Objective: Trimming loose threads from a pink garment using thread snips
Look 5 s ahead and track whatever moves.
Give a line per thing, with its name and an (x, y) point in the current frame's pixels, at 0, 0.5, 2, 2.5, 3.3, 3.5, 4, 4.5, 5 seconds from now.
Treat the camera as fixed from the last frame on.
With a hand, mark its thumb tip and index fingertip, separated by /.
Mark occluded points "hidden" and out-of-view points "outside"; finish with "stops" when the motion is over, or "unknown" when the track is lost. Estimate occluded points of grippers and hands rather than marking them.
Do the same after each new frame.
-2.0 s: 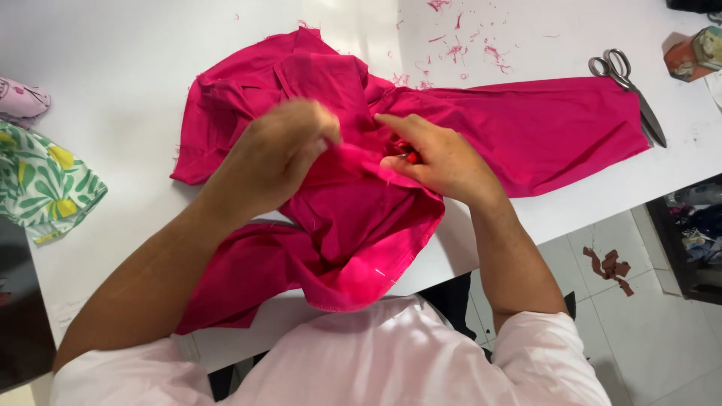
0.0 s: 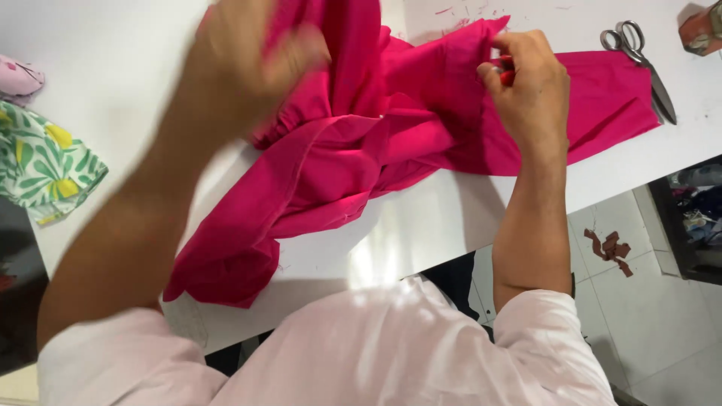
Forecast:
pink garment: (372, 147) (340, 131) (389, 119) (385, 123) (352, 129) (345, 129) (350, 131) stops
red thread snips: (504, 71) (407, 87) (471, 56) (408, 51) (368, 59) (364, 63) (357, 80) (355, 83) (363, 61)
right hand: (483, 69)/(492, 59) (386, 98)/(383, 92) (438, 63)/(430, 65) (370, 61)/(366, 64) (350, 66)/(332, 63) (354, 62)/(331, 66) (350, 63)/(335, 69) (342, 67)/(329, 72) (340, 67)/(330, 65)

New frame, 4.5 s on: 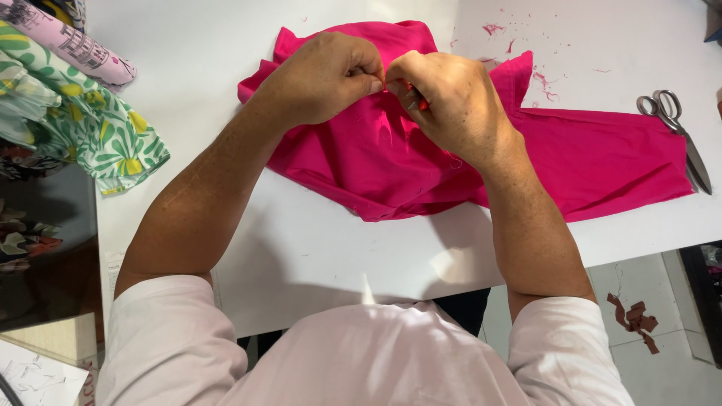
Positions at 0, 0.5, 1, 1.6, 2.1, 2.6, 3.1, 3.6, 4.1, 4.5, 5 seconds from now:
pink garment: (406, 142) (410, 139) (403, 142) (388, 137) (382, 126) (365, 136) (382, 125) (369, 89) stops
red thread snips: (417, 98) (428, 81) (429, 72) (423, 103) (429, 110) (426, 113) (468, 105) (384, 138) (371, 128) stops
left hand: (378, 83)/(373, 96) (382, 84)/(371, 97) (384, 86)/(382, 97) (378, 79)/(374, 91) (373, 91)/(372, 99) (363, 91)/(366, 100) (365, 112)/(368, 112) (355, 118)/(359, 111) (353, 116)/(358, 111) (355, 120)/(360, 114) (358, 124)/(361, 120)
right hand: (408, 85)/(398, 85) (406, 84)/(400, 81) (389, 80)/(395, 91) (388, 117)/(385, 94) (398, 111)/(393, 103) (393, 113)/(391, 106) (433, 106)/(427, 96) (366, 155)/(377, 127) (358, 136)/(363, 118) (361, 137)/(362, 118) (365, 140)/(367, 122)

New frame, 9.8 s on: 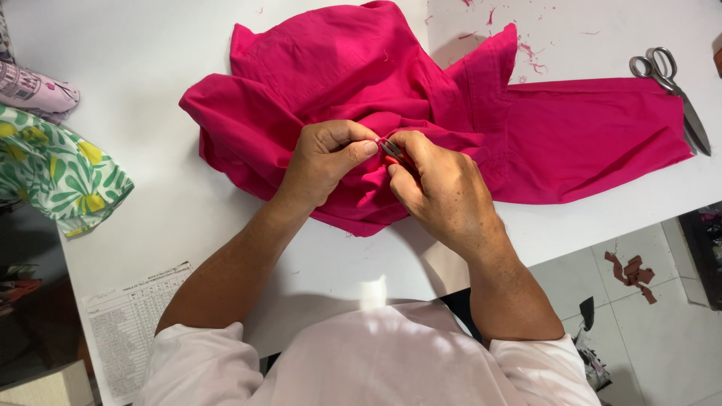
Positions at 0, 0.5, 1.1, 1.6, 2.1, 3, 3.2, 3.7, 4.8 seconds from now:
right hand: (395, 171)/(390, 145) (389, 179)/(388, 151) (386, 170)/(390, 145) (388, 166)/(390, 142) (395, 165)/(392, 145) (389, 159)/(385, 138) (387, 162)/(385, 140) (389, 162)/(386, 140) (383, 159)/(382, 137)

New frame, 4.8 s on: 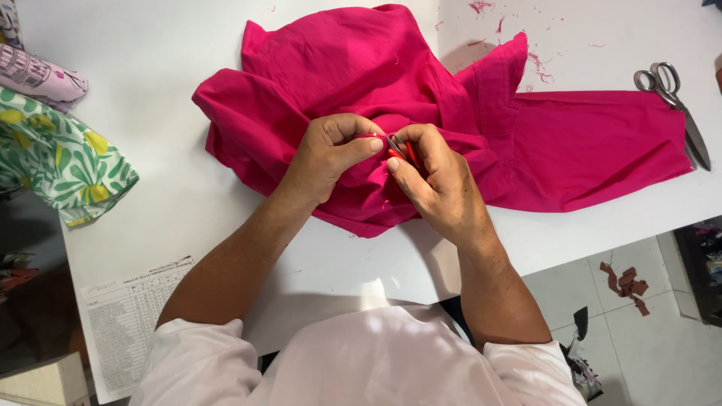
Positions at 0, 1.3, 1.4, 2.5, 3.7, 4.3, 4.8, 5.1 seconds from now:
red thread snips: (404, 155) (401, 155) (401, 154) (402, 155) (419, 137) (422, 132) (403, 155) (404, 155)
right hand: (391, 162)/(390, 140) (385, 166)/(390, 145) (386, 166)/(390, 146) (385, 166)/(389, 146) (405, 148)/(405, 138) (405, 144)/(403, 131) (395, 168)/(390, 148) (396, 168)/(390, 147)

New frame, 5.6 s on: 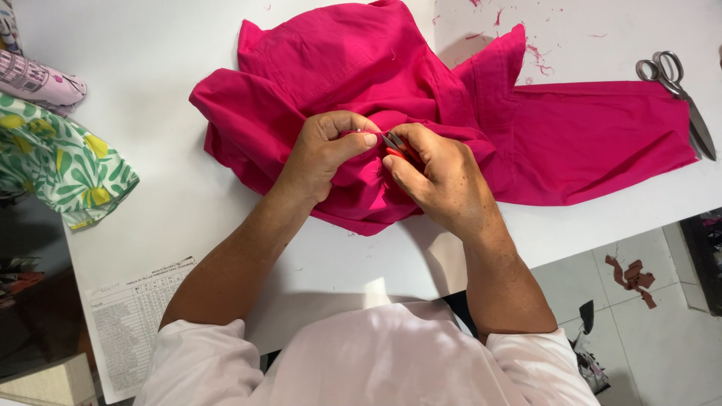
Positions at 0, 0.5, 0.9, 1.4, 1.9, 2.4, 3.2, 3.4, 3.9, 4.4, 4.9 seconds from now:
red thread snips: (399, 149) (398, 150) (397, 149) (396, 145) (396, 149) (395, 150) (396, 152) (400, 149) (408, 160) (420, 166) (433, 129)
right hand: (393, 162)/(387, 142) (389, 161)/(386, 141) (386, 159)/(385, 140) (382, 154)/(387, 133) (383, 153)/(387, 123) (376, 156)/(381, 129) (380, 154)/(386, 128) (387, 150)/(392, 124) (394, 147)/(397, 122) (410, 143)/(404, 121) (410, 142)/(416, 111)

